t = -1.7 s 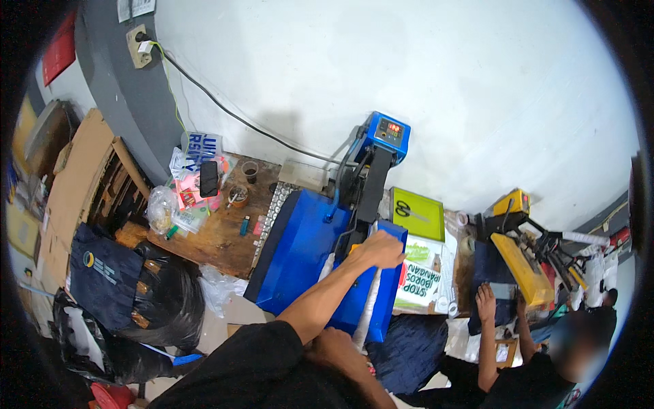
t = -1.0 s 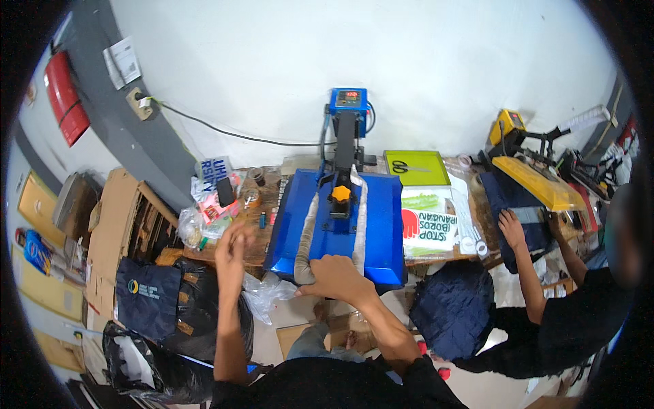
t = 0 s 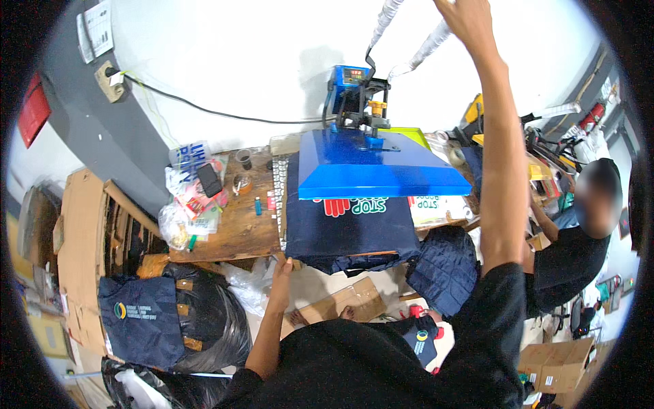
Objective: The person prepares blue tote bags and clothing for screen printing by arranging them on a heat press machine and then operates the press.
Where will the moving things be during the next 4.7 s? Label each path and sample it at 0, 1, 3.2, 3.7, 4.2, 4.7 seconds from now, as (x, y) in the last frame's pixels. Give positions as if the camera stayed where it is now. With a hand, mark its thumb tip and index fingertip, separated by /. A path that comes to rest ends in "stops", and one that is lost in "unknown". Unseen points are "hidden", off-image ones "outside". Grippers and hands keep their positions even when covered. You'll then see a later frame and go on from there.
blue heat press with lever handle: (373, 164) (359, 158) stops
navy printed tote bag: (349, 227) (372, 275) outside outside hidden hidden
left hand: (284, 261)/(283, 259) (322, 302)/(320, 312) (331, 363)/(328, 360) (277, 349)/(276, 346) (182, 350)/(172, 348) (153, 365)/(157, 368)
right hand: outside (424, 330)/(417, 337) outside (357, 405)/(354, 408) (342, 361)/(342, 360) (292, 315)/(292, 314)

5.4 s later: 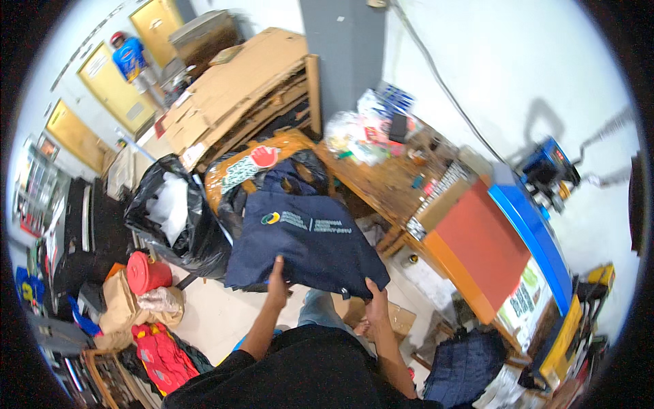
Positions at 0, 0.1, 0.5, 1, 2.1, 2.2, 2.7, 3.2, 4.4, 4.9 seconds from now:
navy printed tote bag: (305, 237) (336, 256) (407, 310) (471, 259) (476, 250) (477, 248) (476, 250) (472, 253) stops
clear logo transfer film: hidden hidden hidden hidden hidden hidden hidden hidden (526, 298) (491, 247)
left hand: (280, 258)/(287, 258) (277, 262)/(285, 258) (339, 263)/(342, 266) (480, 161)/(484, 166) (455, 188)/(446, 189) (452, 184)/(444, 187) (453, 188)/(445, 194) (446, 195)/(437, 201) (316, 297)/(314, 293) (419, 240)/(424, 223)
right hand: (369, 281)/(367, 273) (383, 305)/(384, 298) (442, 348)/(444, 348) (544, 273)/(540, 267) (521, 290)/(514, 294) (521, 288)/(514, 293) (519, 291)/(513, 298) (507, 298)/(499, 301) (531, 306)/(530, 307) (474, 245)/(491, 245)

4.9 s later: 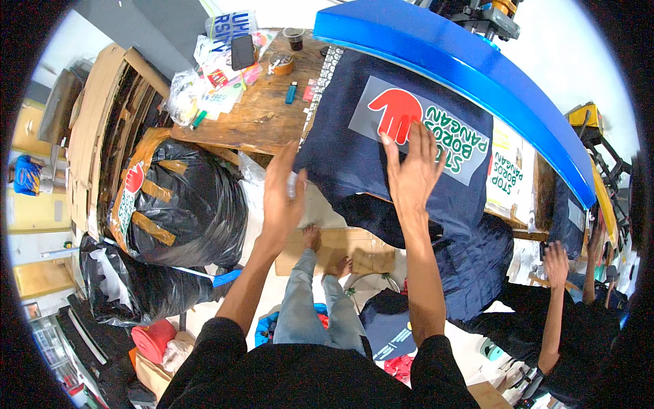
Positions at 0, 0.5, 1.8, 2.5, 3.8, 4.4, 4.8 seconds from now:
clear logo transfer film: (421, 128) (419, 118) (432, 129) (433, 130) (439, 123) (456, 132) (456, 132)
left hand: (301, 173)/(294, 148) (369, 156)/(355, 121) unknown
right hand: (389, 137)/(419, 124) (442, 182)/(459, 161) (443, 185)/(458, 163) (450, 176)/(456, 167) (454, 186)/(467, 164) (467, 192)/(479, 170) unknown

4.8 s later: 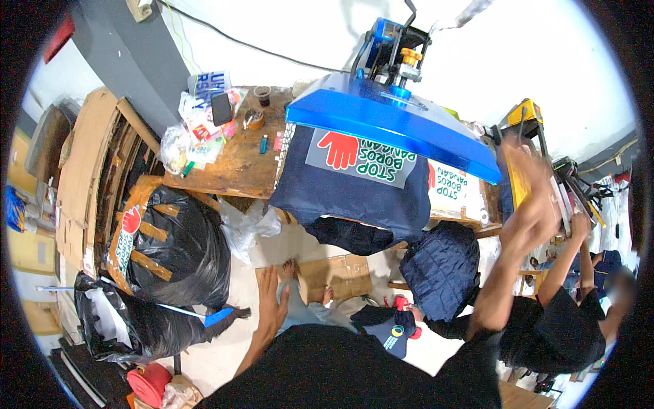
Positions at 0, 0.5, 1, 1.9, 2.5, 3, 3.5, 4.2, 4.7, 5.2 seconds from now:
blue heat press with lever handle: (393, 118) (350, 133) (308, 152) (297, 157) (289, 160) (356, 163) (357, 159) (373, 161) (399, 116) (387, 116)
left hand: (287, 288)/(275, 269) (347, 234)/(359, 187) (314, 187)/(298, 172) (248, 284)/(229, 281) (328, 213)/(314, 186) (396, 221)/(402, 183) (425, 134)/(394, 136) (356, 94)/(364, 95) (219, 260)/(224, 257) (219, 279)/(220, 277)
right hand: (532, 192)/(515, 152) (413, 17)/(467, 17) (247, 265)/(253, 244) (264, 380)/(251, 360) (242, 278)/(243, 256) (355, 250)/(366, 233) (331, 242)/(342, 231) (342, 236)/(368, 228) unknown

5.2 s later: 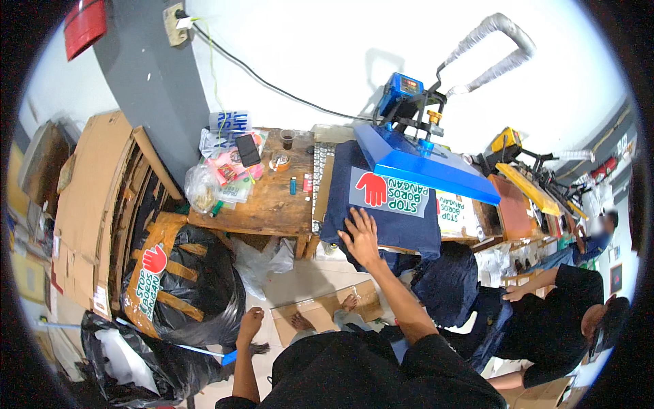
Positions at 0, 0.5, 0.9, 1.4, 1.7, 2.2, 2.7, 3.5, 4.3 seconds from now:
blue heat press with lever handle: (424, 164) (424, 164) (424, 164) (424, 164) (424, 164) (424, 164) (424, 164) (419, 167) (382, 199)
clear logo transfer film: (389, 193) (389, 193) (388, 199) (434, 207) (460, 258) (327, 318) (144, 325) (126, 363) (126, 363)
left hand: (262, 312)/(261, 310) (263, 311)/(263, 308) (326, 301)/(323, 298) (314, 322)/(309, 323) (368, 297)/(368, 285) (318, 315)/(315, 312) (133, 357)/(127, 350) (155, 333)/(143, 338) (463, 226)/(455, 212)
right hand: (347, 228)/(351, 216) (390, 194)/(390, 192) (341, 219)/(344, 207) (470, 211)/(465, 207) (445, 291)/(446, 281) (364, 262)/(366, 244) (358, 222)/(372, 203) (515, 57)/(525, 42) (354, 298)/(348, 281)

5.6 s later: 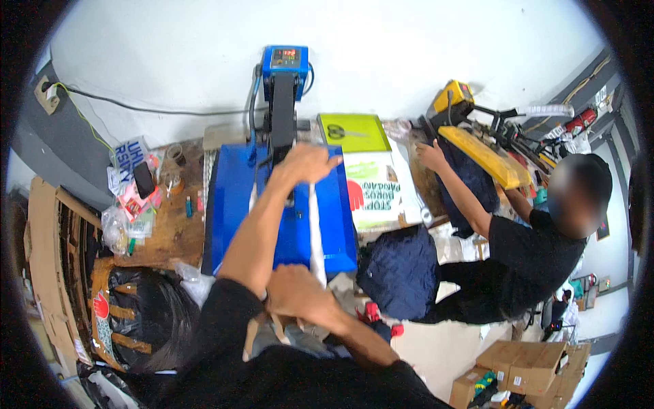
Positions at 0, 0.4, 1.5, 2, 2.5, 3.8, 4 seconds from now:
blue heat press with lever handle: (281, 210) (294, 215) (289, 176) stops
navy printed tote bag: hidden hidden (290, 243) (284, 250) (317, 347) outside outside
left hand: (342, 162)/(313, 177) (342, 126)/(356, 126) (211, 265)/(226, 262) (207, 281)/(216, 288) (283, 343)/(263, 343) (321, 393)/(328, 384) (311, 356)/(319, 349)
right hand: (274, 303)/(282, 292) (261, 302)/(284, 283) outside (362, 263)/(359, 272) outside outside outside

